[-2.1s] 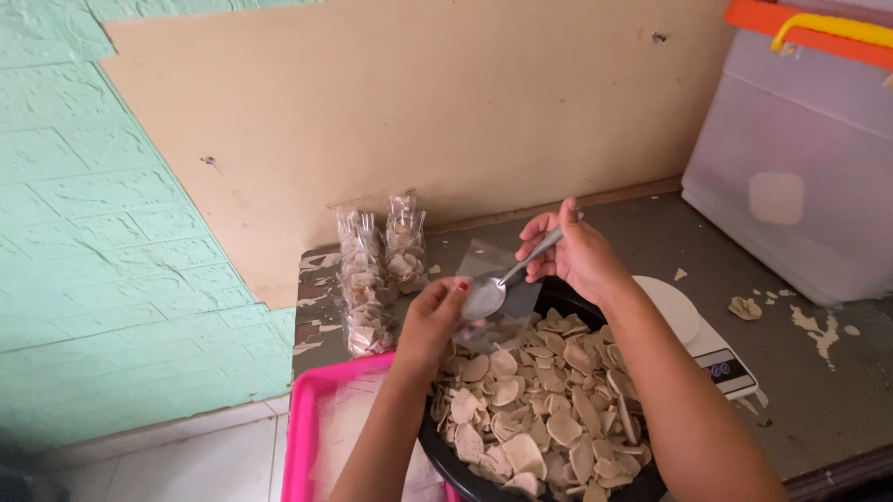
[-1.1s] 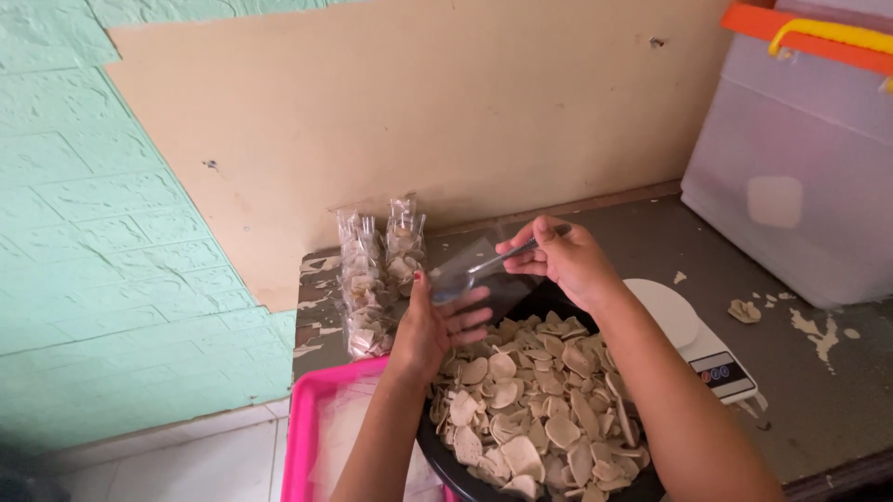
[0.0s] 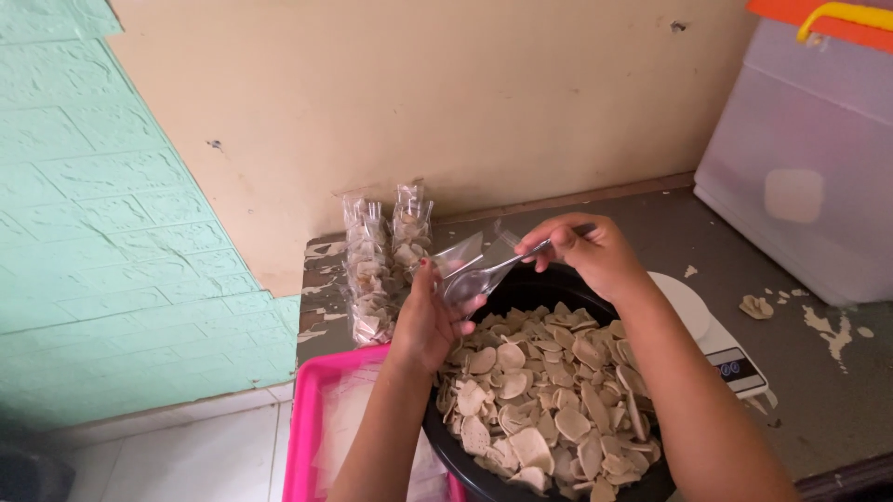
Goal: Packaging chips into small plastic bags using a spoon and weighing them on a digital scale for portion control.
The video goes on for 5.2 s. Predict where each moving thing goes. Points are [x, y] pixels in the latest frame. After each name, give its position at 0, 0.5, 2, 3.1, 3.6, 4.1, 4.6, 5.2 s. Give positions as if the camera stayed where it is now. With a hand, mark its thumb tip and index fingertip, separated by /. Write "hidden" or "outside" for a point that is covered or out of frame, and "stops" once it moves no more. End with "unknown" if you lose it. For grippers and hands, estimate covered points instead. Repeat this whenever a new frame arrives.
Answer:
metal spoon: [505, 264] [597, 215] [558, 274] [511, 289] [512, 287] [546, 273] [591, 232] [604, 211]
right hand: [554, 232]/[528, 238] [687, 171]/[642, 173] [538, 227]/[541, 234] [514, 248]/[505, 272] [529, 231]/[517, 259] [557, 210]/[545, 237] [647, 175]/[612, 197] [695, 168]/[647, 181]

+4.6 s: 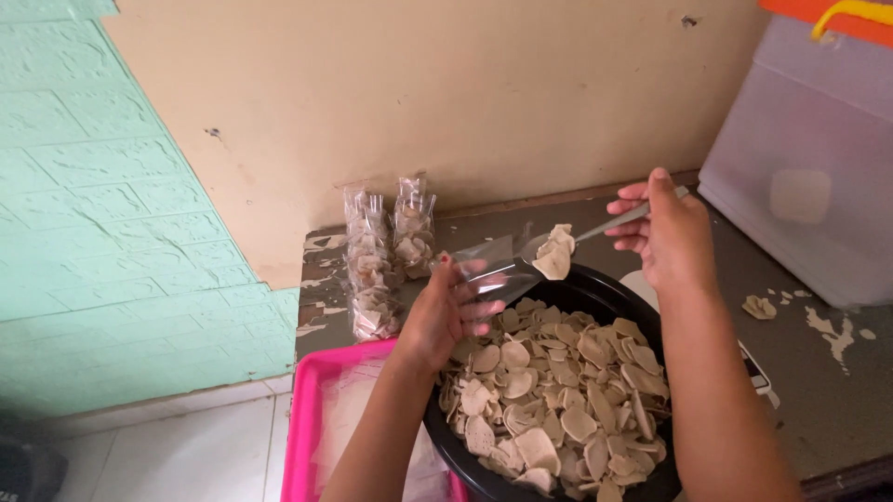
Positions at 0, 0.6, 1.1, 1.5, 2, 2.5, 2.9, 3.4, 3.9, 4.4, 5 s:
metal spoon: [600, 229] [615, 208] [540, 265] [546, 285] [555, 271] [528, 277] [534, 278] [542, 280] [530, 275] [527, 282] [523, 280]
small clear plastic bag: [490, 271] [469, 257] [480, 264] stops
left hand: [444, 253]/[485, 263] [419, 253]/[460, 252] [429, 254]/[469, 255] stops
right hand: [660, 172]/[622, 194] [713, 165]/[661, 178] [543, 237]/[539, 229] [524, 259]/[524, 253] [537, 242]/[531, 235] [514, 241]/[510, 236] [511, 276]/[510, 265] [541, 231]/[537, 256] [548, 229]/[538, 248] [546, 229]/[536, 253] [535, 233]/[525, 250]

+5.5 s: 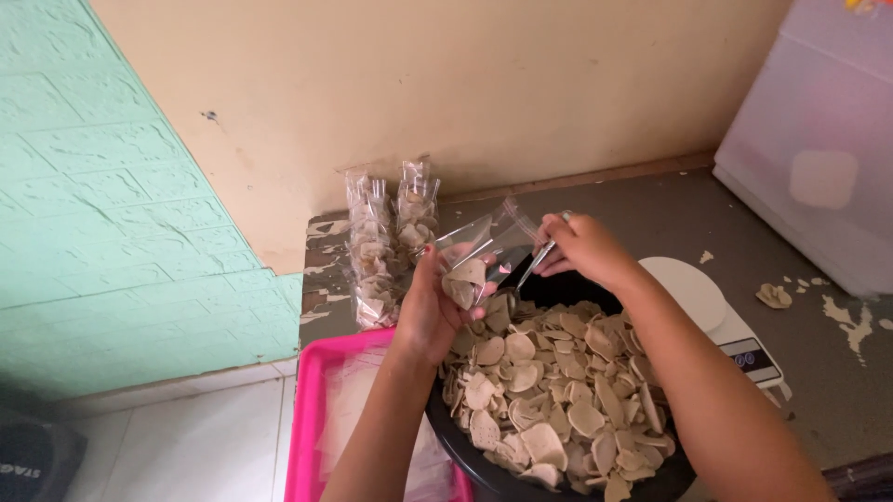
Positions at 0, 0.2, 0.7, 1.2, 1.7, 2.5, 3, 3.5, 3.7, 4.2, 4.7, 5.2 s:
metal spoon: [527, 271] [540, 253] [530, 272] [522, 273] [527, 264] [549, 254] [599, 220] [597, 201] [572, 245] [528, 271] [520, 276] [517, 277]
left hand: [430, 244]/[474, 246] [432, 245]/[476, 245] [431, 246]/[475, 247] [428, 245]/[471, 242] [418, 246]/[459, 238] [413, 244]/[456, 236] [440, 245]/[478, 246] [430, 246]/[471, 244] stops
right hand: [548, 216]/[538, 239] [557, 206]/[551, 229] [538, 230]/[534, 235] [543, 224]/[528, 249] [554, 217]/[536, 242] [585, 192]/[568, 219] [655, 167]/[630, 189] [692, 157]/[645, 174] [610, 183]/[590, 204] [538, 219]/[532, 242] [542, 228]/[527, 254] [533, 237]/[521, 255]

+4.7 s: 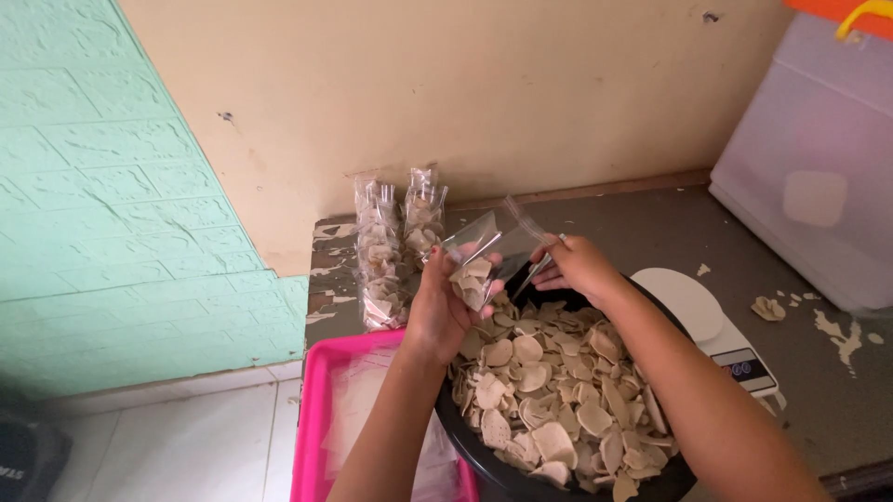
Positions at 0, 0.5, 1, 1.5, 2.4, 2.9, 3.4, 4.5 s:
metal spoon: [526, 282] [523, 283] [527, 281] [531, 273] [561, 267] [591, 248] [600, 233] [576, 219]
small clear plastic bag: [487, 257] [487, 256] [487, 257] [484, 255] [486, 252] [496, 263] [509, 274] [517, 274]
left hand: [439, 248]/[478, 244] [438, 249]/[478, 245] [438, 248]/[477, 245] [433, 248]/[473, 243] [432, 247]/[467, 241] [449, 247]/[486, 248] [466, 252]/[506, 264] [462, 249]/[502, 259]
right hand: [549, 236]/[533, 260] [540, 245]/[528, 262] [551, 234]/[538, 256] [561, 227]/[543, 248] [588, 205]/[572, 229] [639, 184]/[615, 205] [658, 178]/[629, 199] [654, 178]/[614, 187]

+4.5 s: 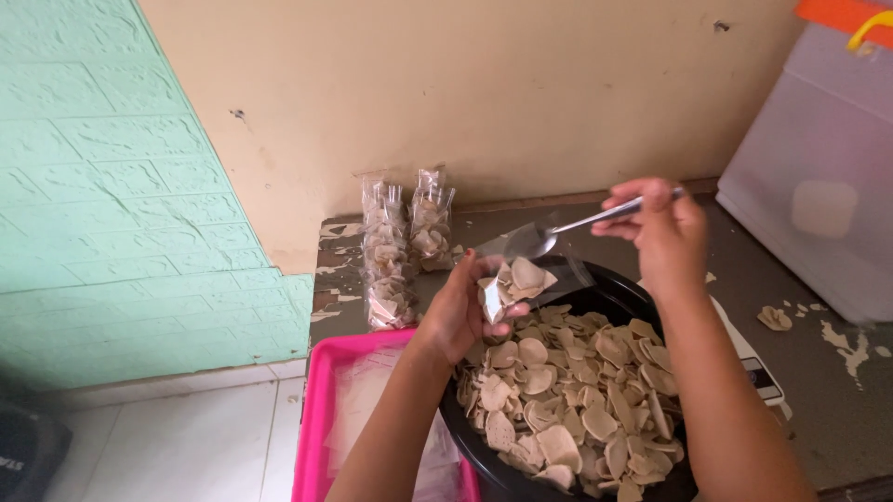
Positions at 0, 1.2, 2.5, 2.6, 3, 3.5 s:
metal spoon: [586, 222] [549, 282] [545, 280] [545, 280] [543, 277] [559, 263]
small clear plastic bag: [525, 276] [497, 258] [499, 259] [499, 259] [496, 256] [484, 251]
left hand: [471, 249]/[510, 260] [453, 253]/[483, 247] [453, 252]/[483, 246] [453, 252]/[483, 246] [449, 253]/[480, 251] [438, 250]/[470, 244]
right hand: [666, 182]/[625, 191] [550, 245]/[545, 262] [574, 232]/[558, 252] [572, 234]/[556, 253] [573, 232]/[556, 250] [598, 212]/[577, 231]

